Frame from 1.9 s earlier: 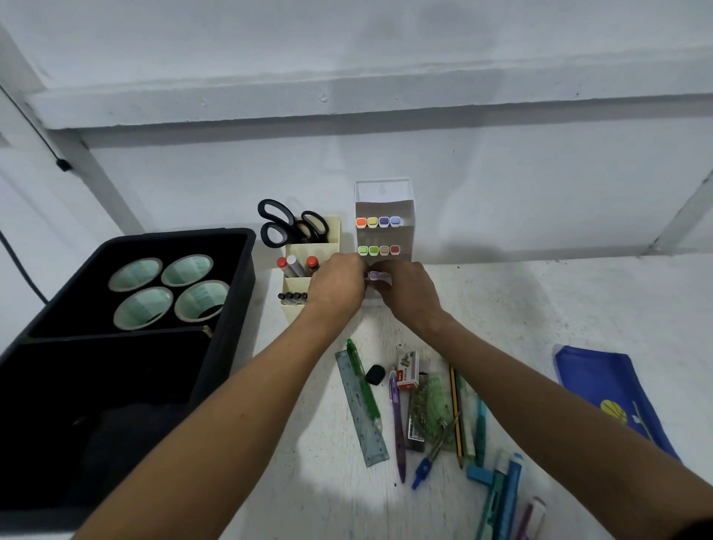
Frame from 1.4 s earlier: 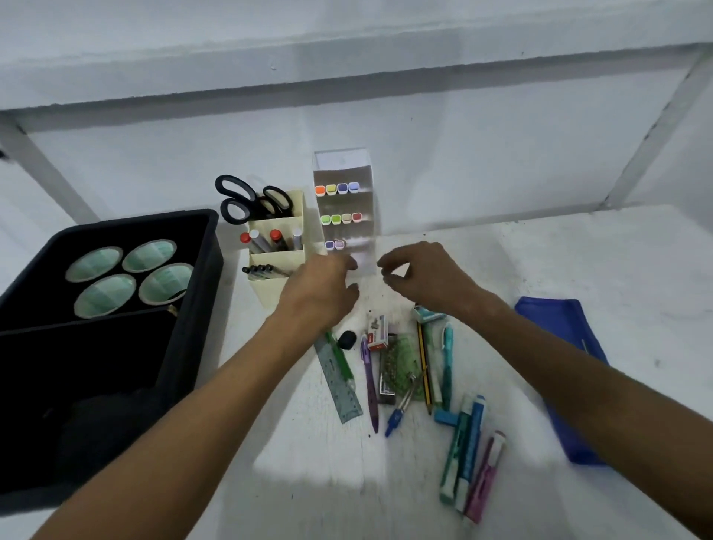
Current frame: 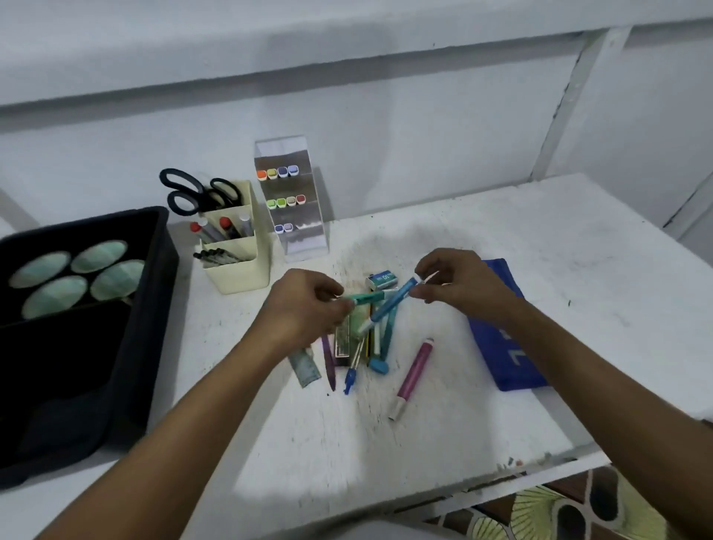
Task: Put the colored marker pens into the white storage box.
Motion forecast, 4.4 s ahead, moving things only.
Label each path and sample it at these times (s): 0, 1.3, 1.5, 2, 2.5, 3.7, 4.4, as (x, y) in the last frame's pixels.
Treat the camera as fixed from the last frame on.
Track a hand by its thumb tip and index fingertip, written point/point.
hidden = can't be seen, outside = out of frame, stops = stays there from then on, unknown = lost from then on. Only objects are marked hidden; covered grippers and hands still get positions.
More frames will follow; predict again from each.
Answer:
green marker: (359, 298) (296, 224) stops
blue marker: (390, 304) (309, 223) stops
pink marker: (411, 379) (411, 379) (411, 379) (411, 379) (411, 379) (380, 322) (330, 209)
left hand: (353, 298)/(343, 290) (299, 225)/(303, 215) (299, 225)/(303, 220) (295, 228)/(300, 224) (296, 238)/(298, 218) (305, 305)/(298, 288) (299, 307)/(297, 292)
right hand: (410, 295)/(418, 279) (302, 228)/(294, 215) (302, 227)/(296, 216) (306, 230)/(297, 220) (314, 231)/(302, 209) (397, 309)/(388, 303) (340, 210)/(343, 208)

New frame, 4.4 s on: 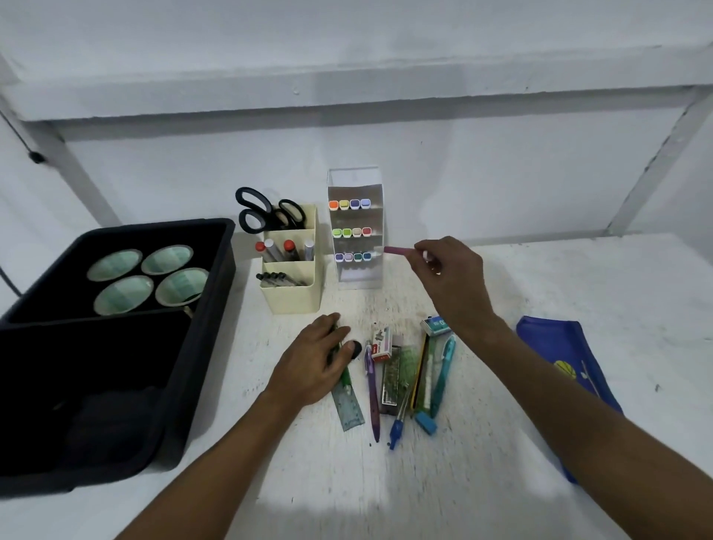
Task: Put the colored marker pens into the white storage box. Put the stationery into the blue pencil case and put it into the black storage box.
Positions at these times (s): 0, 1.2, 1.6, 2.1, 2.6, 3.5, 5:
pink marker: (403, 252) (375, 256) stops
blue pencil case: (569, 376) (569, 376) (569, 376) (569, 376) (602, 426) (498, 416) (391, 372)
left hand: (350, 342)/(347, 324) (349, 341)/(347, 325) (344, 337)/(346, 318) (337, 335)/(339, 314) (457, 355)/(455, 335) (456, 339)/(448, 346) (348, 313)/(363, 323)
right hand: (410, 251)/(413, 249) (376, 258)/(373, 254) (375, 258)/(370, 245) (412, 304)/(410, 292) (530, 388)/(569, 368) (493, 340)/(482, 339) (422, 315)/(415, 291)

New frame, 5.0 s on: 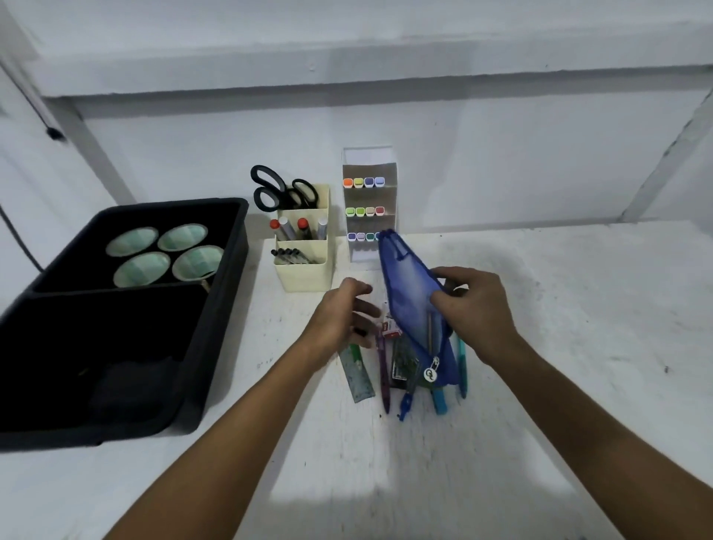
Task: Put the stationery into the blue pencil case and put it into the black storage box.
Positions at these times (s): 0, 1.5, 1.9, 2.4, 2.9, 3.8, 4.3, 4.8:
blue pencil case: (419, 308) (438, 319) (473, 327) (487, 326) (490, 330) (475, 331) (482, 325) (500, 331)
translucent gray ruler: (355, 371) (416, 305) (480, 317) (498, 313) (499, 318) hidden hidden hidden
yellow and black pencil: (431, 350) (431, 350) (431, 350) (431, 350) (433, 340) (468, 317) (492, 323) (510, 330)
left hand: (361, 289)/(375, 301) (411, 277)/(408, 286) (455, 284)/(448, 268) (424, 298)/(426, 284) (438, 342)/(428, 343) (465, 309)/(460, 322) (439, 293)/(438, 289) (456, 336)/(443, 335)
right hand: (434, 292)/(427, 268) (443, 295)/(442, 279) (485, 311)/(481, 290) (506, 305)/(505, 289) (508, 312)/(504, 294) (492, 313)/(489, 293) (507, 307)/(504, 290) (526, 315)/(521, 295)

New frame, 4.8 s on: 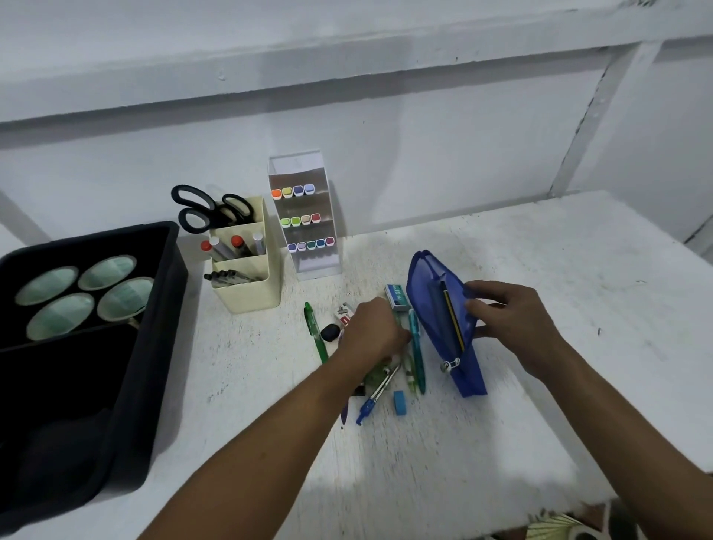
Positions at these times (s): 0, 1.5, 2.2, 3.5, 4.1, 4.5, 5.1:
blue pencil case: (446, 322) (436, 325) (449, 316) (425, 318) (422, 321) (419, 323) (417, 324)
yellow and black pencil: (453, 320) (442, 303) hidden hidden hidden hidden hidden
white and green pen: (407, 356) (431, 324) (450, 312) hidden hidden hidden hidden
teal pen: (417, 352) (417, 352) (418, 349) (422, 314) (422, 317) (418, 318) (417, 320)
purple pen: (344, 412) (344, 412) (344, 412) (344, 412) (344, 412) (344, 412) (326, 391)
left hand: (407, 332)/(394, 334) (418, 299)/(419, 308) (430, 344)/(413, 339) (373, 303)/(368, 302) (339, 348)/(334, 357) (346, 356)/(344, 356) (349, 389)/(341, 369)
right hand: (467, 303)/(460, 283) (447, 302)/(444, 284) (473, 297)/(466, 279) (447, 296)/(443, 279) (438, 299)/(434, 283) (429, 302)/(425, 286) (428, 306)/(424, 288)

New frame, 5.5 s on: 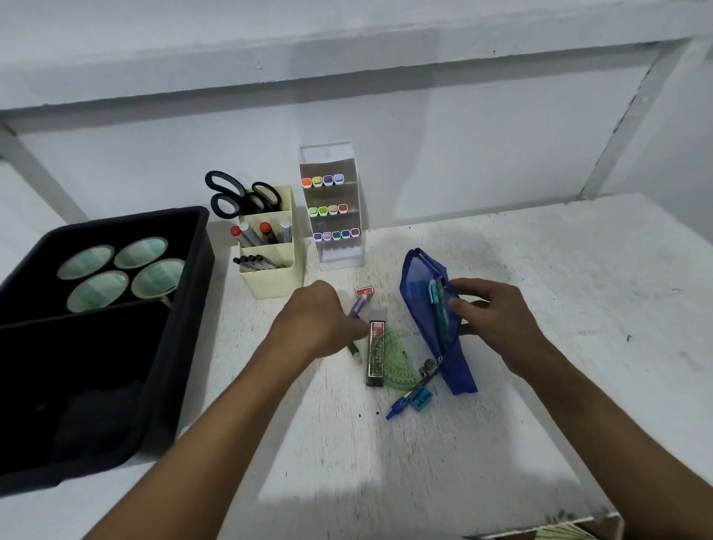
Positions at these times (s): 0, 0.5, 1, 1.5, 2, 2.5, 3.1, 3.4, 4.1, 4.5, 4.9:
blue pencil case: (437, 320) (443, 321) (431, 321) (429, 321) (432, 320) (445, 320) (438, 321) (438, 320) (438, 320) (453, 322) (453, 321)
purple pen: (356, 310) (438, 291) (429, 309) (425, 310) (431, 306) (435, 305) (439, 303) (436, 303) (434, 303) hidden hidden
green pen: (352, 347) (352, 347) (352, 347) (338, 325) (365, 281) (438, 295) (439, 307) (439, 308) (438, 308) (452, 313) (448, 306)
green protractor: (397, 360) (397, 360) (397, 360) (397, 360) (397, 360) (397, 360) (397, 360) (399, 360) (395, 310) (446, 303) (452, 305)
left hand: (364, 324)/(343, 330) (437, 299)/(432, 310) (351, 306)/(342, 300) (342, 307)/(327, 324) (364, 272)/(366, 282) (427, 282)/(433, 293) (369, 329)/(357, 341) (381, 340)/(366, 346) (384, 294)/(377, 284) (432, 270)/(429, 268) (424, 285)/(417, 296)
right hand: (449, 301)/(444, 282) (457, 304)/(453, 284) (443, 303)/(441, 286) (440, 304)/(437, 286) (444, 302)/(441, 284) (459, 301)/(455, 283) (453, 304)/(450, 284) (455, 302)/(452, 284) (459, 301)/(455, 282) (471, 298)/(467, 279) (471, 297)/(468, 279)

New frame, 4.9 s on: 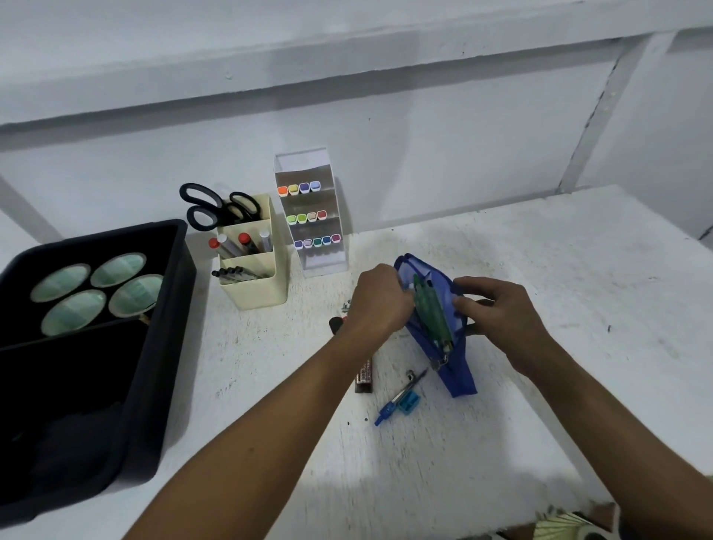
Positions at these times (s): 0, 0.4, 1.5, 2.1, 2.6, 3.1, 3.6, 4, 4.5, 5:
blue pencil case: (437, 323) (426, 324) (437, 327) (429, 323) (432, 323) (433, 323) (435, 323) (451, 329) (473, 343) (471, 354)
green pen: (429, 308) (424, 311) hidden (423, 311) (425, 311) (425, 309) (427, 310) (440, 315) (464, 330) (464, 342)
slim black and red box: (364, 371) (363, 360) (425, 321) (434, 312) (437, 311) (436, 310) (440, 311) (458, 322) (488, 343) (493, 362)
small black eraser: (335, 324) (335, 324) (335, 324) (338, 323) (340, 323) (392, 286) (443, 295) (461, 303) (487, 321) (490, 332)
blue and metal drawing compass: (399, 397) (399, 397) (399, 397) (399, 397) (399, 397) (399, 397) (399, 397) (399, 397) (396, 389) (425, 320)
left hand: (407, 288)/(400, 299) (372, 338)/(355, 348) (436, 291)/(422, 300) (335, 308)/(337, 292) (351, 330)/(339, 315) (399, 290)/(390, 287) (406, 283)/(399, 270) (404, 393)/(392, 382) (388, 401)/(390, 389) (425, 334)/(422, 331)
right hand: (453, 297)/(449, 279) (443, 304)/(438, 286) (444, 300)/(438, 285) (448, 298)/(442, 282) (455, 300)/(448, 282) (459, 298)/(452, 284) (462, 300)/(455, 285) (487, 307)/(479, 290) (510, 325)/(504, 306) (504, 334)/(496, 319)

